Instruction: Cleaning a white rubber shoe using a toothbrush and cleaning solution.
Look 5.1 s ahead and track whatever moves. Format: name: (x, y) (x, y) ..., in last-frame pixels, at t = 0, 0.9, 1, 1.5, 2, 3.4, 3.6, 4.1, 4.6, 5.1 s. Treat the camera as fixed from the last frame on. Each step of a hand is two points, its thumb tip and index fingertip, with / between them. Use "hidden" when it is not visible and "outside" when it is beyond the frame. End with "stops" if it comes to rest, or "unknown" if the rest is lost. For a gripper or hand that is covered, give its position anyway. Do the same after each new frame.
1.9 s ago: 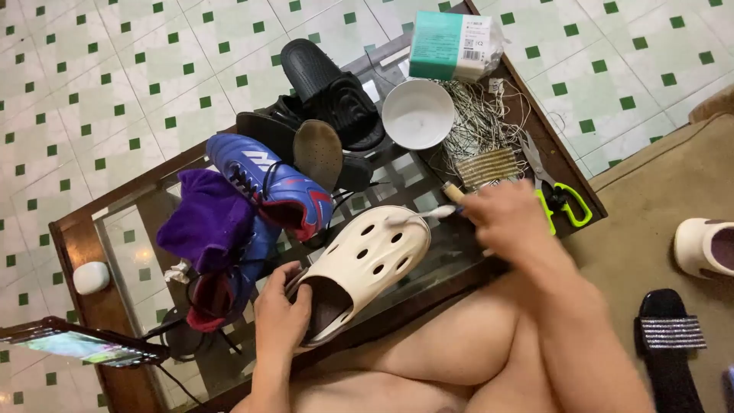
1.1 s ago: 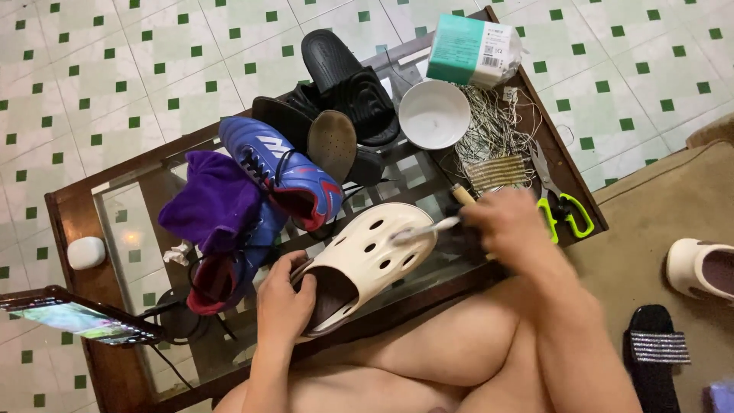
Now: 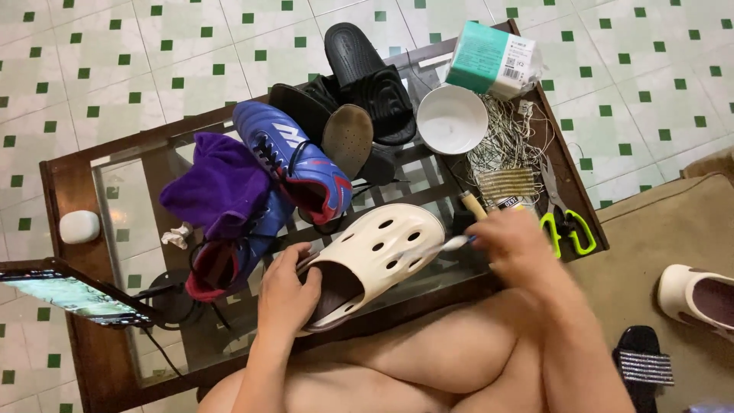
blue and white toothbrush: (452, 243) (484, 216) (465, 231) (468, 224) (449, 231) (444, 229) (427, 251) (422, 251) (450, 221) (432, 244)
right hand: (475, 238)/(470, 240) (514, 220)/(514, 216) (492, 229)/(489, 228) (495, 228)/(494, 228) (476, 238)/(470, 235) (472, 249)/(467, 242) (454, 267)/(450, 262) (452, 267)/(446, 266) (474, 241)/(473, 241) (455, 261)/(456, 264)

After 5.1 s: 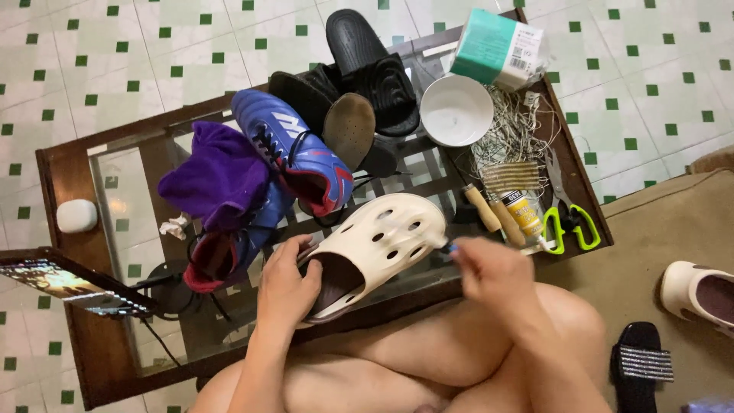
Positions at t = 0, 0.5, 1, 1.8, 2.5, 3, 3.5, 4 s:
white rubber clog: (370, 254) (369, 254) (370, 254) (371, 254) (369, 254) (372, 257) (368, 232) (366, 232)
blue and white toothbrush: (434, 237) (409, 257) (437, 229) (456, 216) (432, 240) (456, 223) (436, 242) (458, 208)
left hand: (314, 263)/(312, 238) (315, 262)/(311, 238) (315, 263)/(311, 239) (317, 262)/(313, 238) (315, 263)/(313, 239) (307, 269)/(317, 251) (298, 275)/(313, 250) (311, 282)/(310, 268)
right hand: (457, 255)/(458, 259) (439, 270)/(439, 272) (464, 246)/(463, 243) (484, 242)/(485, 245) (460, 267)/(460, 268) (484, 248)/(480, 246) (468, 263)/(460, 251) (484, 234)/(483, 234)

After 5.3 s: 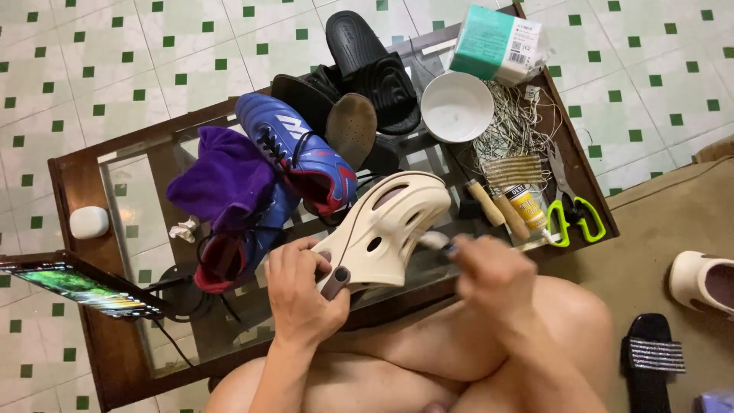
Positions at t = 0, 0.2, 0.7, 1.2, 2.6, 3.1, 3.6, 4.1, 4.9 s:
blue and white toothbrush: (431, 240) (456, 218) (431, 259) (427, 250) (458, 214) (437, 242) (443, 231) (470, 208) (457, 221)
right hand: (470, 259)/(456, 251) (491, 240)/(481, 230) (463, 269)/(454, 259) (460, 264)/(449, 255) (483, 233)/(482, 225) (460, 256)/(457, 248) (467, 250)/(463, 244) (493, 230)/(491, 225) (488, 242)/(482, 231)

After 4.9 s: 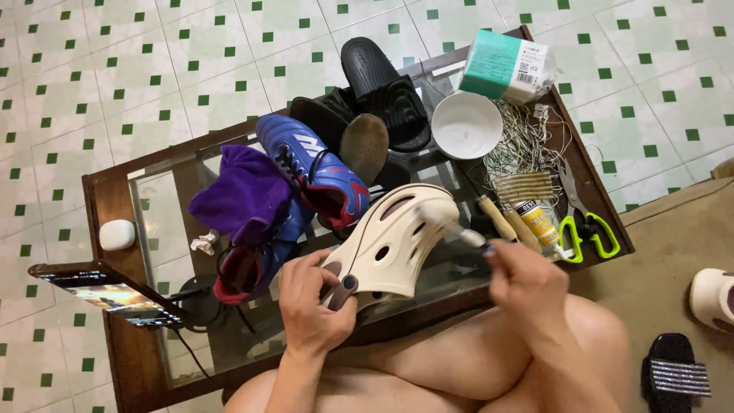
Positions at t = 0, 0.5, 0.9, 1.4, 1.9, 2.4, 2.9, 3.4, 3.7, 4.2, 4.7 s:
blue and white toothbrush: (467, 235) (474, 227) (432, 259) (427, 262) (432, 260) (463, 236) (474, 234) (451, 257) (456, 254) (472, 236) (464, 248)
right hand: (497, 256)/(491, 245) (503, 254)/(498, 249) (464, 271)/(459, 264) (462, 272)/(455, 269) (466, 272)/(458, 262) (493, 260)/(486, 244) (501, 257)/(498, 243) (480, 273)/(475, 269) (486, 272)/(478, 264) (500, 257)/(495, 245) (490, 268)/(485, 255)

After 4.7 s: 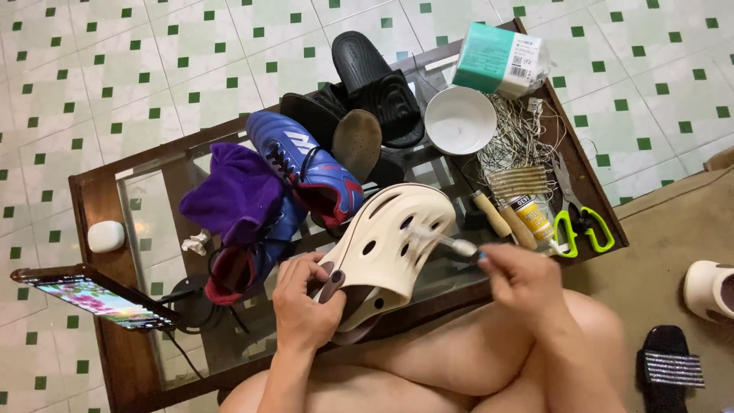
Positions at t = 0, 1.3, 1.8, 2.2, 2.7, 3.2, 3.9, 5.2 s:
blue and white toothbrush: (459, 244) (472, 225) (438, 270) (443, 264) (465, 227) (477, 215) (422, 270) (419, 263)
left hand: (332, 289)/(325, 284) (327, 280)/(317, 272) (327, 279)/(318, 271) (329, 279)/(319, 271) (328, 280)/(319, 272) (330, 282)/(322, 275) (331, 281)/(324, 275) (343, 287)/(331, 289)
right hand: (486, 264)/(481, 252) (497, 250)/(495, 243) (464, 277)/(462, 274) (473, 274)/(467, 271) (495, 254)/(487, 243) (500, 233)/(496, 230) (465, 285)/(444, 274) (454, 271)/(448, 263)

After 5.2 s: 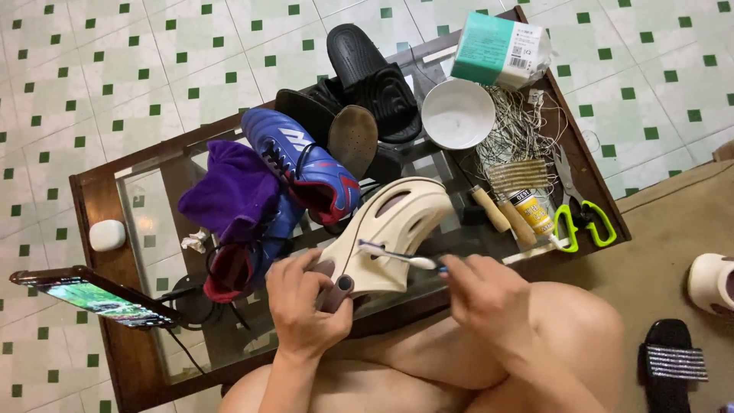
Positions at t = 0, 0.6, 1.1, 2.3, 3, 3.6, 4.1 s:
blue and white toothbrush: (415, 260) (445, 231) (459, 222) (428, 261) (458, 230) (441, 238) (458, 224)
left hand: (338, 286)/(325, 288) (345, 286)/(328, 287) (344, 284)/(328, 287) (334, 290)/(324, 288) (326, 287)/(318, 283) stops
right hand: (451, 269)/(444, 261) (479, 254)/(467, 243) (484, 246)/(480, 236) (461, 271)/(455, 260) (489, 246)/(479, 242) (478, 262)/(464, 250) (485, 244)/(482, 236)

